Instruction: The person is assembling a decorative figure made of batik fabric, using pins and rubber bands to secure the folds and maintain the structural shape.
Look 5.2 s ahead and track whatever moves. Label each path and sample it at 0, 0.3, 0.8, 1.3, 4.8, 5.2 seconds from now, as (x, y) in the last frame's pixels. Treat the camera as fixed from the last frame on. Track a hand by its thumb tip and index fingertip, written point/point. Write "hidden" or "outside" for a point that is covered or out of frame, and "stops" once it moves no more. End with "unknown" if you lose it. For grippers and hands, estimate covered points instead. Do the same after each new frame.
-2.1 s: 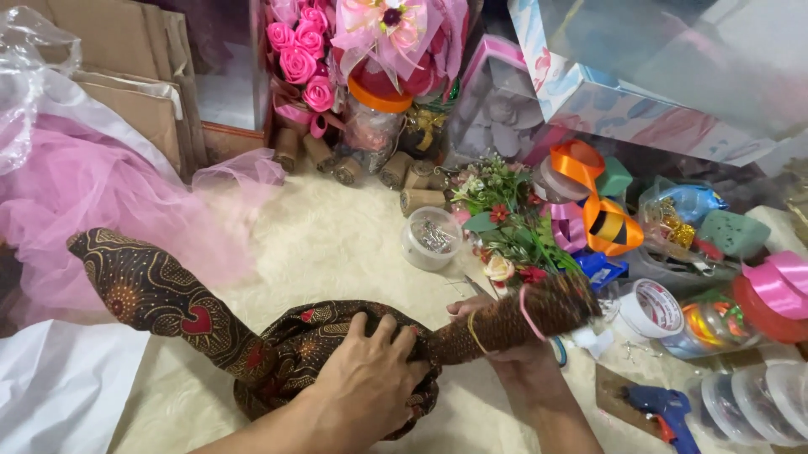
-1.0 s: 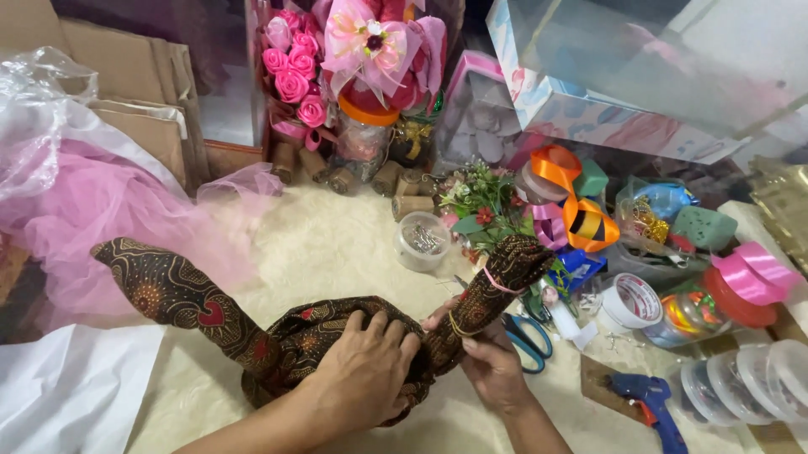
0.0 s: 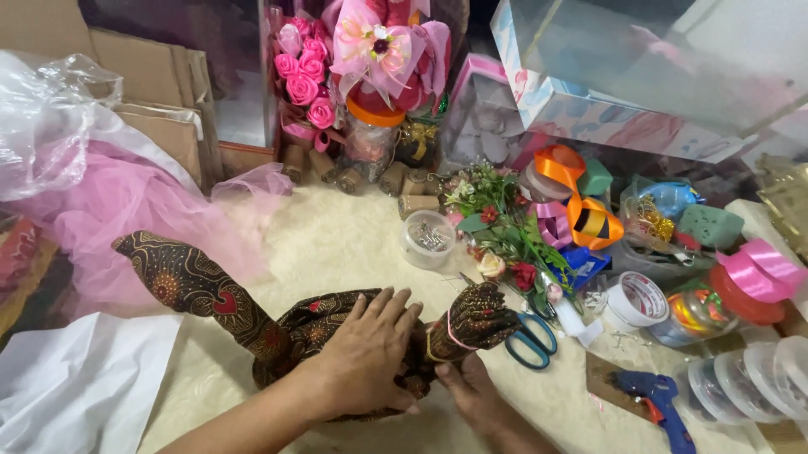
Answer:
left hand: (409, 407)/(411, 302) (398, 411)/(399, 300) (401, 349)/(387, 313) (398, 288)/(390, 291) (270, 342)/(289, 318) (292, 415)/(295, 312)

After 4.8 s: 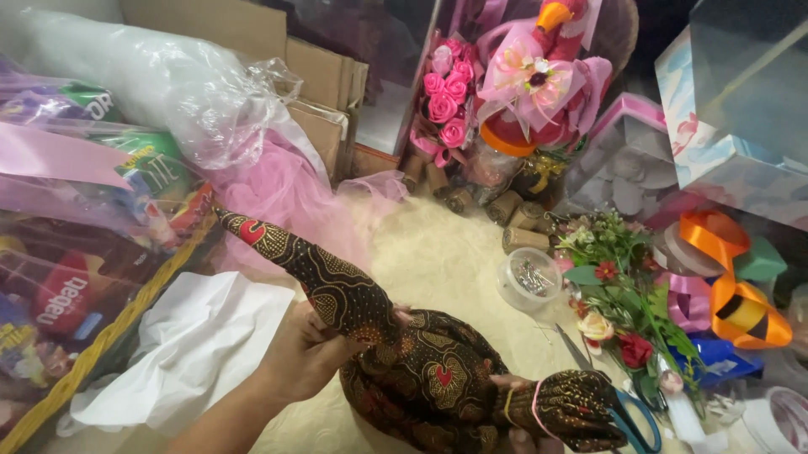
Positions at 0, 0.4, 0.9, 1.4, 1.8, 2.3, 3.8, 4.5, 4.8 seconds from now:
left hand: (373, 341)/(395, 324) (369, 414)/(391, 317) outside/(414, 404) (467, 411)/(490, 367) (469, 428)/(492, 370) (511, 430)/(507, 380) (504, 419)/(522, 398) (504, 415)/(516, 392) (502, 427)/(512, 383)
right hand: (510, 423)/(517, 385) (510, 414)/(509, 373) (510, 415)/(503, 374) (526, 413)/(515, 368) (527, 417)/(518, 391) (501, 424)/(501, 385) outside/(517, 414) outside/(516, 398) outside/(506, 393)

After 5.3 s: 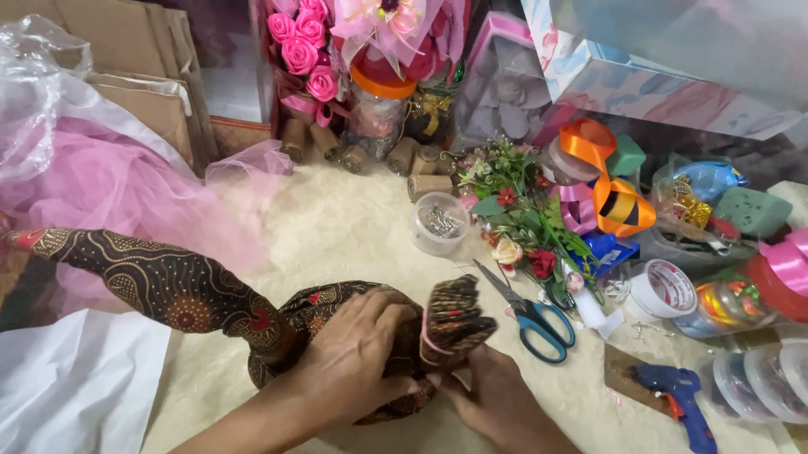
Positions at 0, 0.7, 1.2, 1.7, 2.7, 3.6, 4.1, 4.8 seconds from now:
brown batik fabric swan figure: (338, 340) (327, 328) (322, 326) (323, 334) (319, 333) (322, 330) stops
left hand: (407, 388)/(406, 316) (386, 361)/(378, 286) (401, 379)/(382, 282) (397, 351)/(380, 310) (381, 378)/(360, 283) (387, 385)/(406, 348) (257, 410)/(185, 319) (276, 404)/(292, 293)
right hand: (442, 383)/(437, 361) (421, 337)/(420, 304) (427, 334)/(424, 307) (437, 340)/(423, 322) (410, 347)/(410, 325) (415, 344)/(408, 306) (411, 346)/(419, 318) (409, 345)/(411, 321)

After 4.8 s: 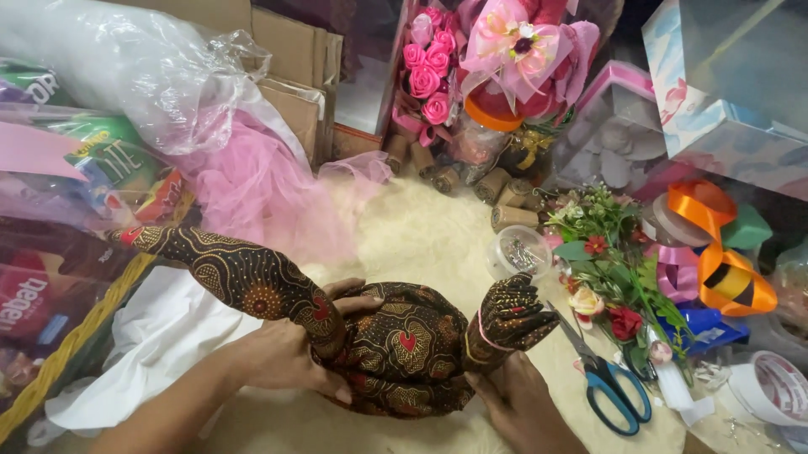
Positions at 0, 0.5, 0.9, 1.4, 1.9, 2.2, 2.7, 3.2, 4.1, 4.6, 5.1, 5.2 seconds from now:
left hand: (345, 405)/(376, 303) (347, 397)/(377, 301) (356, 385)/(365, 306) (357, 374)/(366, 298) (311, 434)/(306, 385) (404, 352)/(415, 316) (420, 274)/(408, 289) (421, 286)/(420, 283) (440, 399)/(469, 288) (474, 336)/(475, 315) (459, 324)/(470, 311) (462, 354)/(491, 312)
right hand: (472, 381)/(477, 357) (472, 380)/(474, 355) (473, 379)/(473, 359) (472, 378)/(474, 349) (469, 376)/(471, 343) (470, 375)/(470, 338) (475, 375)/(475, 342) (481, 374)/(477, 344) (569, 365)/(570, 334) (567, 361)/(567, 336) (531, 374)/(524, 353) (534, 371)/(529, 349)

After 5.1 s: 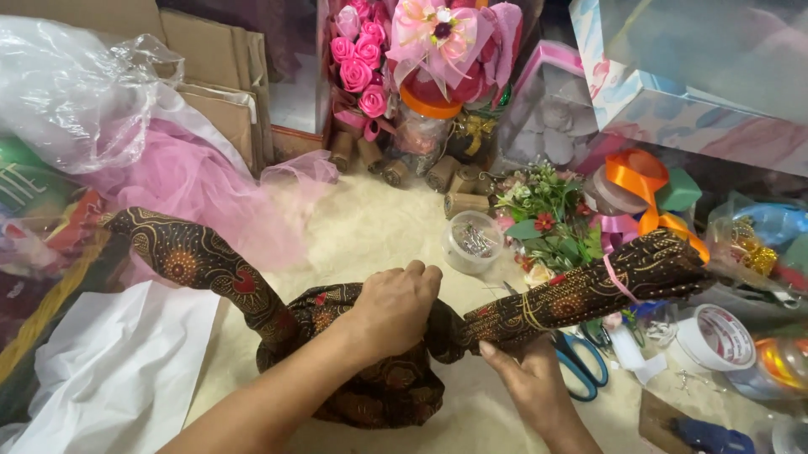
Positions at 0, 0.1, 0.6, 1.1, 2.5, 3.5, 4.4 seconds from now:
left hand: (414, 309)/(424, 295) (417, 338)/(445, 294) (434, 314)/(436, 298) (433, 349)/(434, 297) (408, 384)/(420, 333) (355, 294)/(351, 291) (401, 398)/(409, 382)
right hand: (486, 349)/(480, 330) (489, 346)/(484, 326) (499, 357)/(494, 333) (488, 354)/(481, 337) (444, 400)/(443, 376) (441, 398)/(444, 362) (449, 400)/(446, 371)

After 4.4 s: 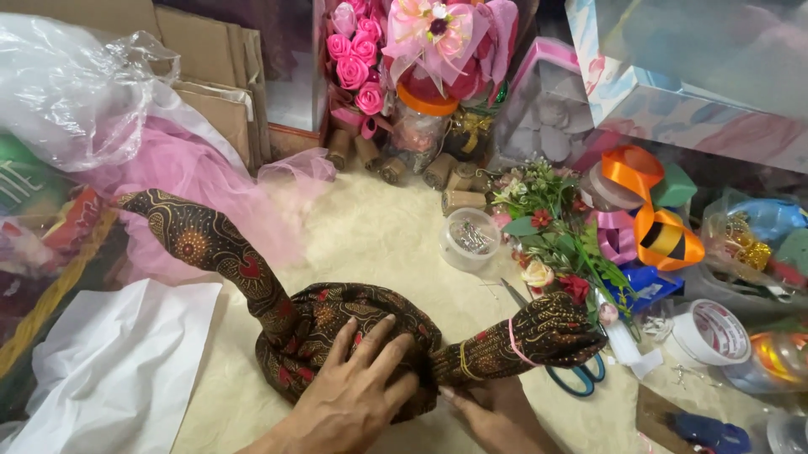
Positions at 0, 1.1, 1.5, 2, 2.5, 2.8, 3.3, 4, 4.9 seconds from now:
left hand: (400, 395)/(408, 380) (444, 394)/(434, 344) (433, 399)/(448, 350) (441, 375)/(439, 345) (454, 371)/(459, 333) (450, 386)/(458, 329) (413, 416)/(422, 336) (413, 406)/(433, 327) (448, 406)/(433, 351)
right hand: (448, 397)/(445, 368) (443, 404)/(441, 366) (452, 400)/(441, 374) (450, 388)/(458, 352) (454, 389)/(454, 371) (459, 397)/(447, 367) (447, 379)/(454, 365) (426, 405)/(435, 381) (439, 408)/(434, 354)

